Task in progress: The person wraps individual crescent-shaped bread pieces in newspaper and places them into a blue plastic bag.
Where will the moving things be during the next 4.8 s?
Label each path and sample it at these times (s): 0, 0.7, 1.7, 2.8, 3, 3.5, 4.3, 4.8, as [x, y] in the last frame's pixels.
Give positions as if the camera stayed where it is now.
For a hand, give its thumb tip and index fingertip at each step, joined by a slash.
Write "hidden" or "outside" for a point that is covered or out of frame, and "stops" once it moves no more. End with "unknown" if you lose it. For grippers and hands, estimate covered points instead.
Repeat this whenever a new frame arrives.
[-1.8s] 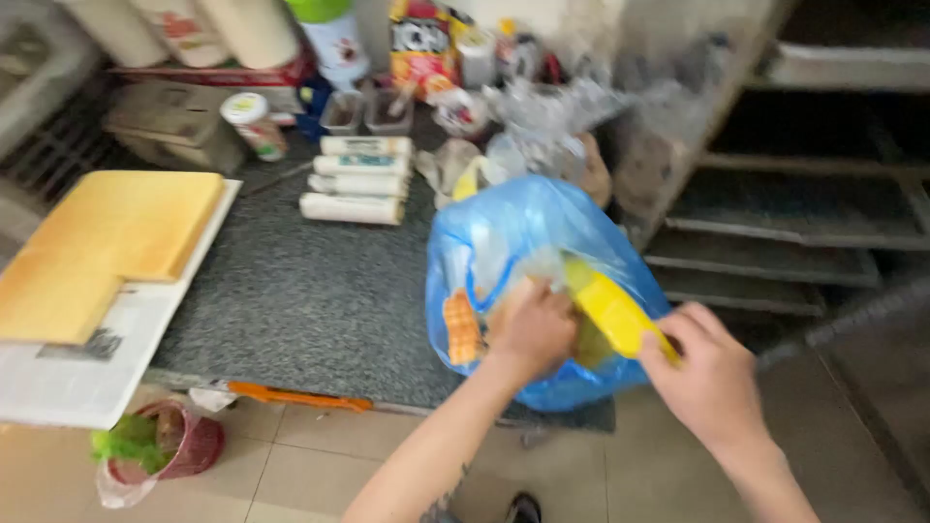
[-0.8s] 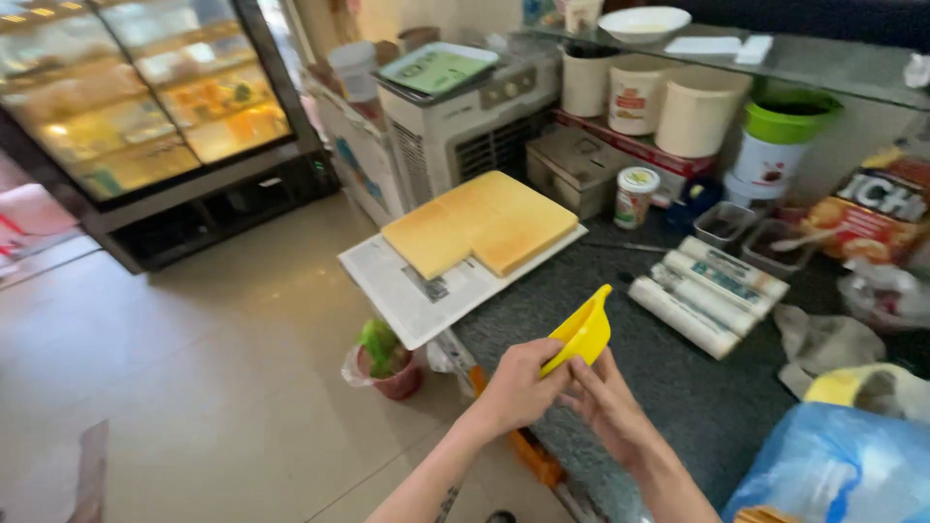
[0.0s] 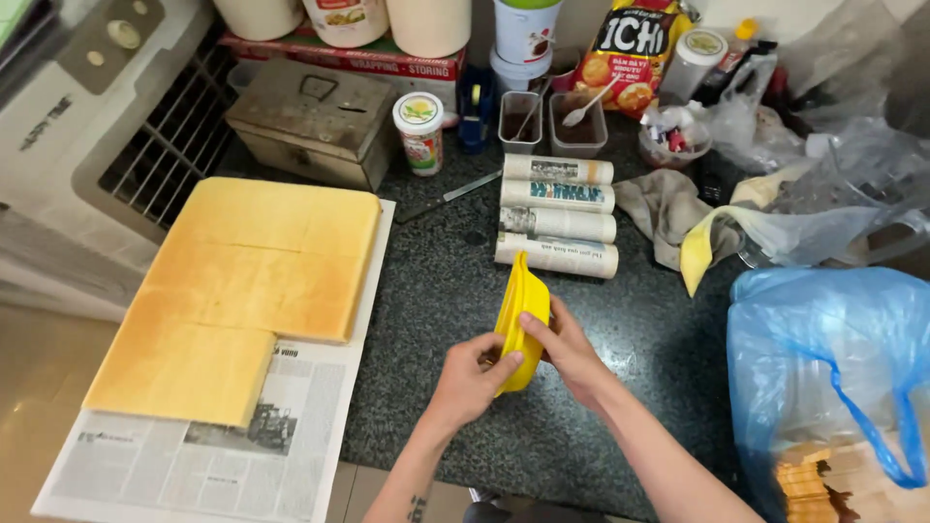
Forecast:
yellow banana-shaped tray: [516, 325] [418, 255] [393, 267] stops
yellow banana-shaped tray: [520, 327] [507, 310] [488, 308] [445, 256] stops
yellow banana-shaped tray: [525, 327] [506, 304] [503, 305] [424, 348] [386, 379] [374, 397] stops
yellow banana-shaped tray: [529, 327] [511, 305] [508, 307] [464, 348] [481, 356] [494, 370] [431, 382] hidden
left hand: [519, 357]/[514, 359] [430, 277]/[429, 276] [484, 315]/[483, 308] [426, 370]/[418, 362] [408, 405]/[405, 398] [518, 424]/[491, 387] [493, 363]/[480, 334] [560, 188]/[564, 175]
right hand: [524, 317]/[525, 299] [507, 275]/[510, 277] [500, 274]/[512, 273] [468, 315]/[468, 314] [495, 315]/[474, 325] [495, 360]/[500, 346] [654, 274]/[654, 274] [700, 164]/[712, 168]

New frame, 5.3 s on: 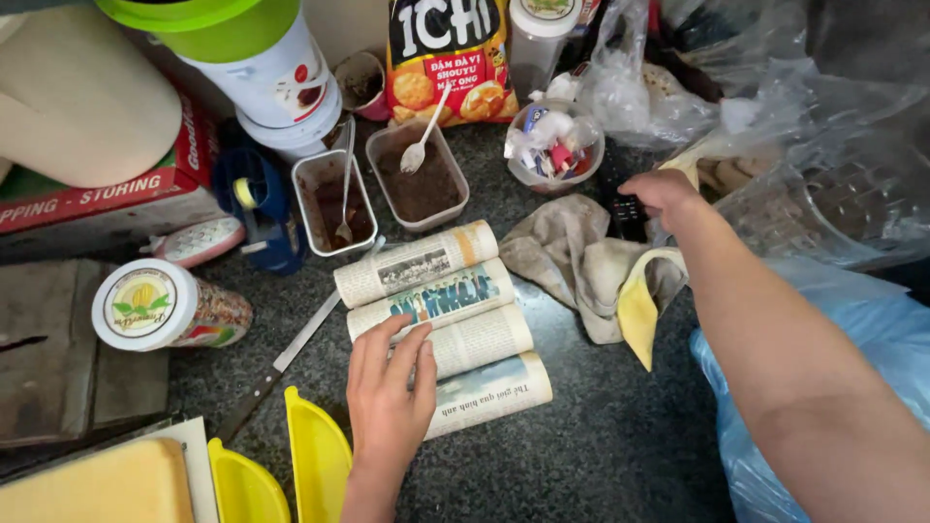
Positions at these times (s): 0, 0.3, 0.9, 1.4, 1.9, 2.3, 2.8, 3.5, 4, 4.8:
newspaper wrapper with blue stripe: [417, 264] [417, 264] [425, 253] [460, 307] [514, 507] outside outside outside outside outside
left hand: [426, 344]/[429, 328] [429, 323]/[431, 307] [442, 276]/[433, 226] [476, 339]/[475, 262] [533, 520]/[547, 475] outside/[530, 515] [498, 482]/[495, 442] [501, 458]/[491, 455] outside outside
right hand: [618, 187]/[628, 188] [616, 191]/[633, 180] [630, 151]/[652, 147] [599, 316]/[607, 290] [588, 477]/[579, 455] outside outside outside outside outside

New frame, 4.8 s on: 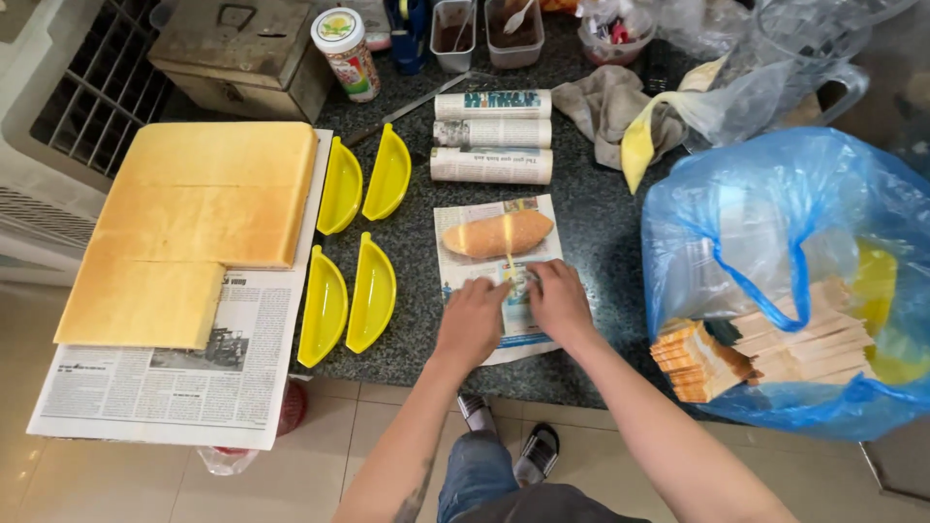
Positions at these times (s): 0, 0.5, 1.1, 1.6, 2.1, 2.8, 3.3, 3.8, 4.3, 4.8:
yellow banana-shaped tray: [371, 293] [371, 293] [371, 293] [371, 293] [371, 293] [371, 293] [371, 293] [383, 294] [493, 292] [477, 288]
crescent-shaped bread piece: [497, 234] [497, 234] [497, 234] [497, 234] [497, 234] [500, 222] [419, 203] [334, 257] [471, 251] [483, 280]
left hand: [497, 306]/[508, 289] [494, 281]/[505, 270] [494, 276]/[500, 274] [504, 263]/[501, 258] [486, 264]/[489, 258] [501, 244]/[517, 185] [426, 207]/[409, 155] [343, 262]/[298, 209] [479, 278]/[464, 198] [490, 306]/[494, 245]
right hand: [529, 282]/[527, 268] [535, 275]/[533, 267] [538, 270]/[532, 265] [531, 269]/[529, 264] [506, 259]/[511, 262] [527, 267]/[524, 267] [503, 243]/[507, 244] [392, 279]/[400, 286] [491, 302]/[501, 318] [531, 256]/[537, 235]

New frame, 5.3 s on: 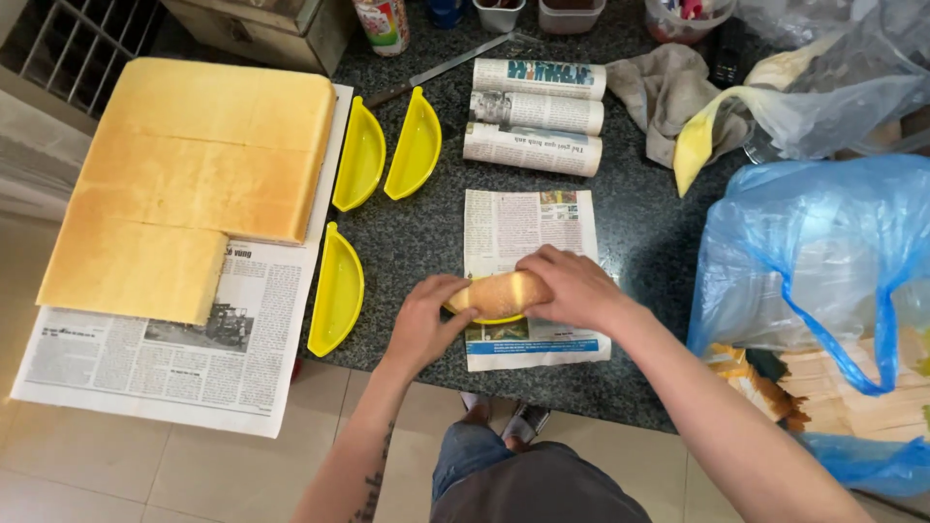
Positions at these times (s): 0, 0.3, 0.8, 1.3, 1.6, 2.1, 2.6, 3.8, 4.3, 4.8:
yellow banana-shaped tray: [497, 309] [493, 304] [491, 305] [496, 301] [496, 300] [494, 306] [497, 308] [401, 271] stops
crescent-shaped bread piece: [498, 295] [494, 296] [490, 299] [495, 296] [494, 296] [493, 301] [497, 303] [400, 267] [394, 274] [394, 274]
left hand: [476, 315]/[471, 283] [469, 314]/[449, 284] [463, 311]/[447, 257] [538, 314]/[548, 272] [541, 312]/[532, 289] [551, 296]/[550, 286] [462, 316]/[448, 290] [420, 296]/[376, 246] [480, 227]/[470, 187] [510, 307]/[499, 264]
right hand: [525, 317]/[518, 273] [523, 320]/[517, 274] [509, 333]/[506, 276] [555, 277]/[550, 282] [555, 281]/[552, 285] [555, 278]/[552, 279] [526, 321]/[530, 280] [521, 274]/[513, 243] [572, 319]/[587, 281] [615, 259]/[617, 265]

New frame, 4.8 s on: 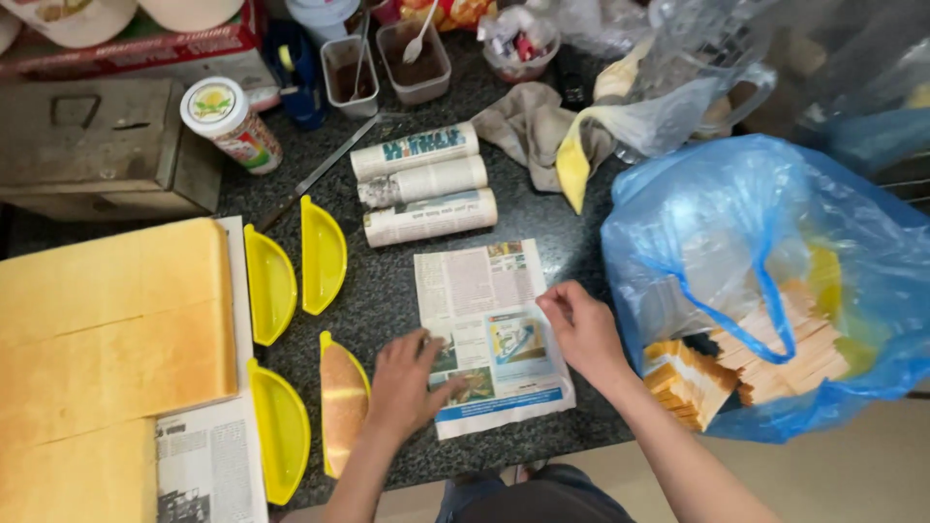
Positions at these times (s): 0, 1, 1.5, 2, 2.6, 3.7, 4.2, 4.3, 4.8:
newspaper wrapper with blue stripe: [491, 337] [498, 373] stops
newspaper wrapper with group photo: [414, 151] [428, 149] [431, 129] [482, 276] [485, 277] [484, 275] [501, 300] [502, 316] [517, 292]
left hand: [466, 379]/[443, 338] [429, 171]/[432, 124] [434, 158]/[433, 98] [476, 296]/[506, 255] [481, 295]/[509, 261] [469, 231]/[464, 232] [500, 340]/[500, 336] [504, 376]/[503, 373] [525, 339]/[515, 333]
right hand: [543, 301]/[548, 304] [504, 244]/[523, 216] [508, 247]/[526, 216] [563, 298]/[558, 298] [533, 325]/[539, 322] [493, 299]/[492, 281] [546, 344]/[563, 310] [566, 350]/[572, 318] [547, 289]/[535, 296]

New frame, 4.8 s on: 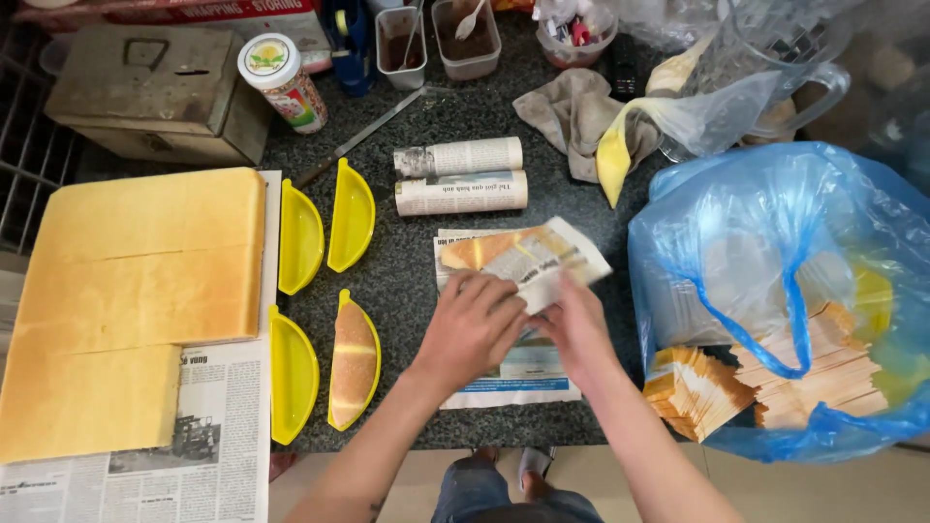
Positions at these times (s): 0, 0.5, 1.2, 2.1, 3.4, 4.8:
newspaper wrapper with group photo: [529, 266] [515, 259] [519, 291] [519, 319] [517, 330] [517, 330]
blue plastic bag: [782, 302] [782, 302] [782, 302] [782, 302] [782, 302] [765, 311]
stack of orange and white packets: [697, 392] [697, 392] [697, 392] [697, 392] [694, 415] [730, 393]
left hand: [529, 312]/[521, 305] [501, 242]/[531, 230] [491, 223]/[513, 214] [465, 236]/[482, 216] [690, 464]/[675, 384] [729, 413]/[716, 354]
right hand: [561, 270]/[549, 277] [537, 229]/[540, 231] [549, 281]/[565, 271] [559, 375]/[556, 375] [720, 359]/[713, 361] [853, 491]/[846, 505]

